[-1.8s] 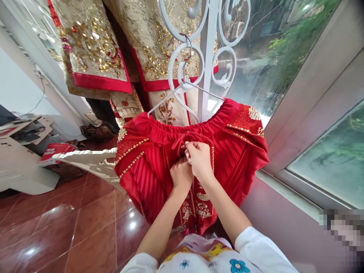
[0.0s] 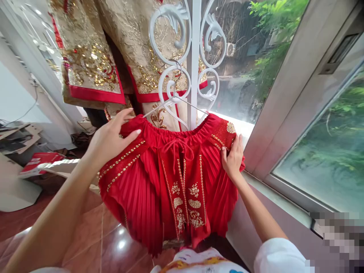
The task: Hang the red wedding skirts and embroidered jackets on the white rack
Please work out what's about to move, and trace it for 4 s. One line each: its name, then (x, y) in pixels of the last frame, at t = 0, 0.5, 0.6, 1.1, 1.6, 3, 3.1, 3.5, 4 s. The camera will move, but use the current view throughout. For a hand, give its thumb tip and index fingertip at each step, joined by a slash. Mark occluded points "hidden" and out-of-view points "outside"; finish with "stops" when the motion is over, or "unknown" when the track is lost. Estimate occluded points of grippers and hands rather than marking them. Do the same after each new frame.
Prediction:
left hand: (136, 132)/(130, 112) (109, 186)/(98, 170) (121, 188)/(109, 178) (129, 186)/(128, 186) (139, 119)/(140, 121) outside outside unknown
right hand: (223, 149)/(236, 136) (252, 171)/(258, 171) (238, 178)/(243, 176) (221, 177)/(220, 178) (218, 116)/(216, 118) outside unknown

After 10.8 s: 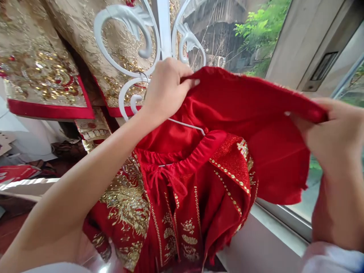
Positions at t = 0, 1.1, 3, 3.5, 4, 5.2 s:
red jacket with gold embroidery: (188, 152) (155, 185) (156, 188) (147, 184) (164, 208) (158, 195)
left hand: (197, 89)/(190, 99) (190, 175)/(190, 166) unknown
right hand: (286, 120)/(286, 115) (205, 217)/(202, 196) (246, 241)/(236, 226) (228, 215)/(225, 208) (245, 181)/(267, 167) (177, 132)/(187, 138)

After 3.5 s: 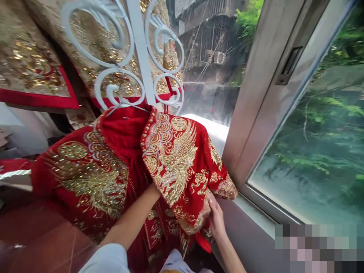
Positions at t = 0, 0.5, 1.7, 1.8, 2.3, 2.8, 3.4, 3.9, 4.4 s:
red jacket with gold embroidery: (134, 174) (134, 187) (133, 178) (125, 179) (149, 172) (153, 179) (157, 172) (151, 175) (158, 164)
right hand: (209, 204)/(208, 198) (219, 169)/(239, 156) (156, 123)/(166, 129) (157, 130)/(164, 123) (164, 187)/(168, 193) (169, 188)/(172, 197) (167, 190)/(169, 195) (133, 199)/(135, 208) unknown

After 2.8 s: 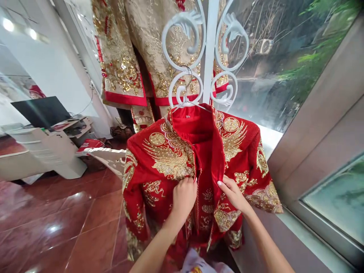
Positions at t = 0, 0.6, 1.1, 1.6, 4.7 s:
red jacket with gold embroidery: (196, 171) (198, 165) (197, 167) (194, 158) (193, 154)
left hand: (195, 180)/(195, 186) (182, 193)/(181, 197) unknown
right hand: (216, 183)/(217, 192) (209, 183)/(211, 189) (183, 184)/(184, 193) unknown

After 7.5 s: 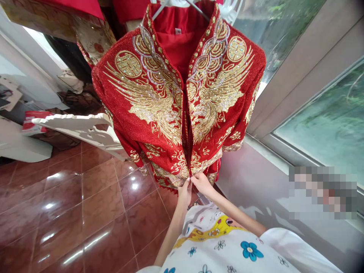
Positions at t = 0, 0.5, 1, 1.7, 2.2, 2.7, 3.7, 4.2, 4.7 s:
left hand: (190, 177)/(187, 175) (190, 173)/(190, 176) (186, 174)/(185, 175) (186, 177)/(183, 175) (185, 177)/(181, 173) (193, 184)/(191, 193) (197, 167)/(193, 172) (191, 172)/(191, 174) (192, 174)/(192, 175)
right hand: (191, 179)/(194, 184) (189, 174)/(189, 178) (186, 173)/(186, 176) (196, 177)/(200, 182) (188, 176)/(192, 178) (192, 176)/(193, 181) (203, 176)/(200, 172) (199, 170)/(197, 167) (194, 175)/(195, 169)

